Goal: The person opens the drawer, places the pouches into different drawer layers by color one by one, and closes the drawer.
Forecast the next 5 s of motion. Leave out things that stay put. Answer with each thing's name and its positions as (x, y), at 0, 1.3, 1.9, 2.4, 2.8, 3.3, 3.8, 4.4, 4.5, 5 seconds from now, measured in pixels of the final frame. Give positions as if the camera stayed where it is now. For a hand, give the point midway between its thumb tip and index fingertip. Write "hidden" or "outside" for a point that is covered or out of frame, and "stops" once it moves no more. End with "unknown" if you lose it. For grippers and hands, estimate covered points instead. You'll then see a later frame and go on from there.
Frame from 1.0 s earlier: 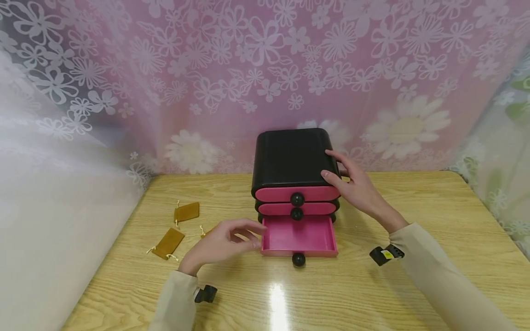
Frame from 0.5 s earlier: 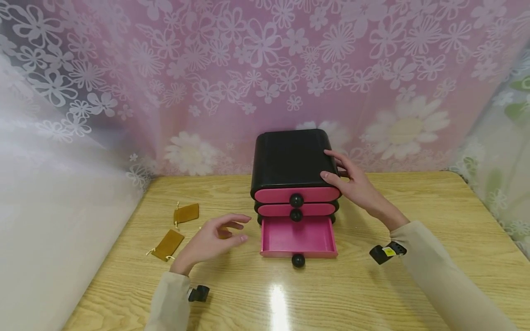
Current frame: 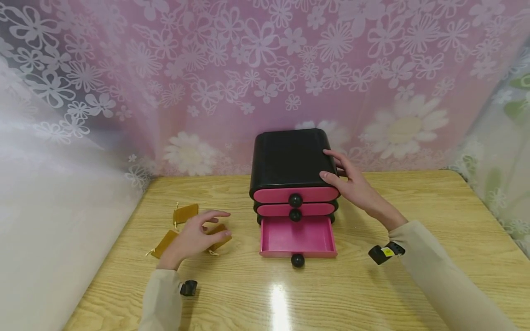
mustard-yellow drawstring pouch: (217, 236) (218, 236) (222, 237) (224, 237) (228, 233) (236, 231) (247, 228) (266, 232) (269, 232) (283, 238)
left hand: (236, 224) (223, 233) (224, 230) (226, 229) (230, 227) (236, 225) (247, 223) (264, 225) (267, 226) (282, 233)

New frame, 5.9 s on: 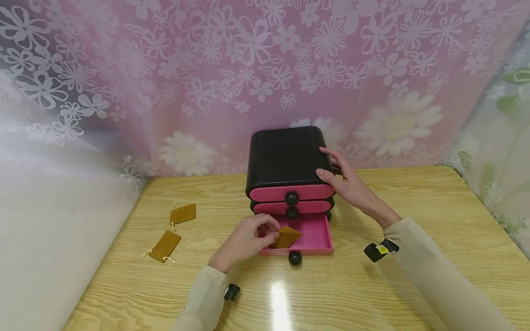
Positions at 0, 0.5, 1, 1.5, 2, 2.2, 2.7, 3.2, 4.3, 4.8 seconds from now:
left hand: (285, 234) (283, 232) (278, 230) (267, 229) (253, 223) (247, 220) (234, 213) (218, 207) (192, 210) (191, 213)

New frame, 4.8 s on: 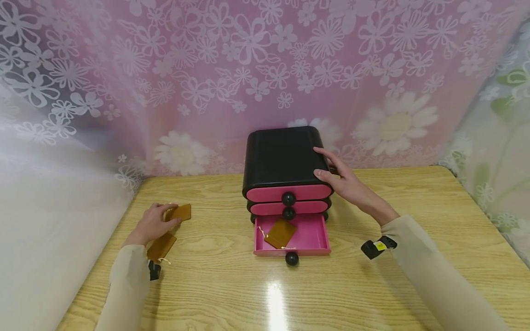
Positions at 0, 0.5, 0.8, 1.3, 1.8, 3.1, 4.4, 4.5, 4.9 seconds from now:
mustard-yellow drawstring pouch: (179, 213) (180, 215) (184, 213) (195, 205) (203, 205) (230, 219) (264, 231) (268, 232) (274, 234)
left hand: (187, 213) (187, 214) (188, 211) (193, 205) (200, 207) (225, 221) (260, 232) (262, 232) (269, 233)

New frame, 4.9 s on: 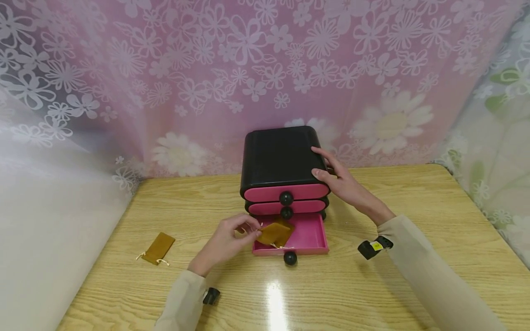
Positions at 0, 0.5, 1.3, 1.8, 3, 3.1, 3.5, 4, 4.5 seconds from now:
mustard-yellow drawstring pouch: (272, 234) (280, 235) (283, 233) stops
left hand: (266, 233) (274, 235) (276, 233) (274, 233) (275, 231) (274, 231) (270, 232) (261, 232) (252, 233)

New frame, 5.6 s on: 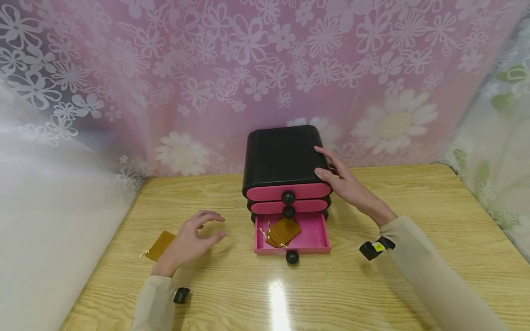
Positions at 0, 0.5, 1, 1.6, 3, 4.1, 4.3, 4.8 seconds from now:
mustard-yellow drawstring pouch: (161, 246) (161, 246) (161, 246) (164, 244) (176, 243) (197, 231) (201, 230) (208, 230)
left hand: (231, 227) (219, 224) (198, 226) (178, 235) (182, 232) (199, 223) (203, 223) (210, 222)

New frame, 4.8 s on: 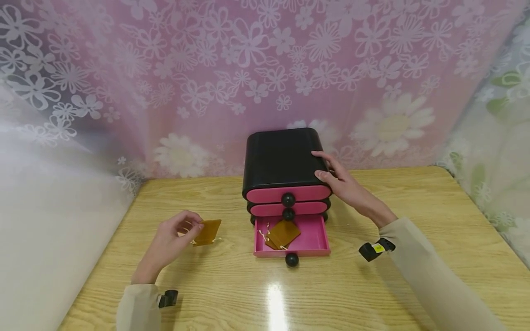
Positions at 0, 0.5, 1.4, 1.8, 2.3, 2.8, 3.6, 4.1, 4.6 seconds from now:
mustard-yellow drawstring pouch: (207, 232) (213, 232) (244, 236) (253, 234) (267, 233) (275, 235) (292, 236) (300, 237) (301, 237)
left hand: (209, 224) (215, 225) (246, 230) (254, 228) (264, 228) (272, 230) (291, 232) (299, 233) (300, 231)

